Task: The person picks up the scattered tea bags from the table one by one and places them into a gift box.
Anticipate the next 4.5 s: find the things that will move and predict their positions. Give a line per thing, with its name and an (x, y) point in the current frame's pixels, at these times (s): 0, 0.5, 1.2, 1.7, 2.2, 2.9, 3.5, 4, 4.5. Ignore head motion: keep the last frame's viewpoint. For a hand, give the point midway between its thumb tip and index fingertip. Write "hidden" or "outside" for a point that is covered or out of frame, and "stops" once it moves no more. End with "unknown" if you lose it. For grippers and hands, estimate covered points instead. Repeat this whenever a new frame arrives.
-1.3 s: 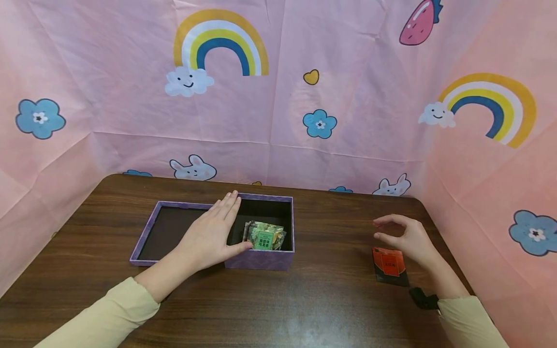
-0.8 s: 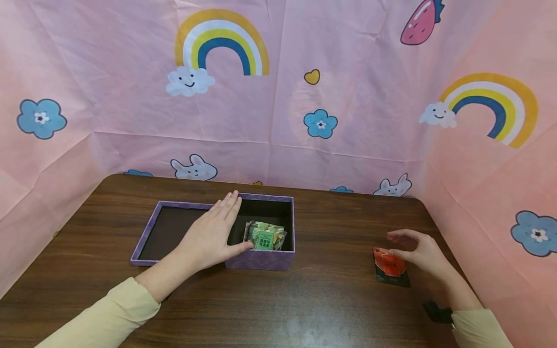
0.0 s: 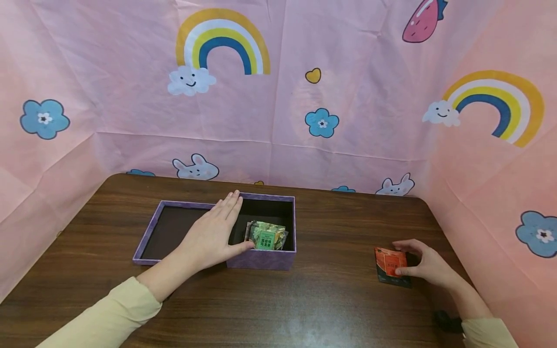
red and black tea bag packet: (393, 266) (392, 265) (390, 257) (382, 245) (362, 226) (326, 206) (299, 200) (275, 208) (263, 228)
right hand: (384, 257) (381, 262) (382, 248) (377, 231) (358, 212) (323, 191) (297, 184) (273, 193) (261, 210)

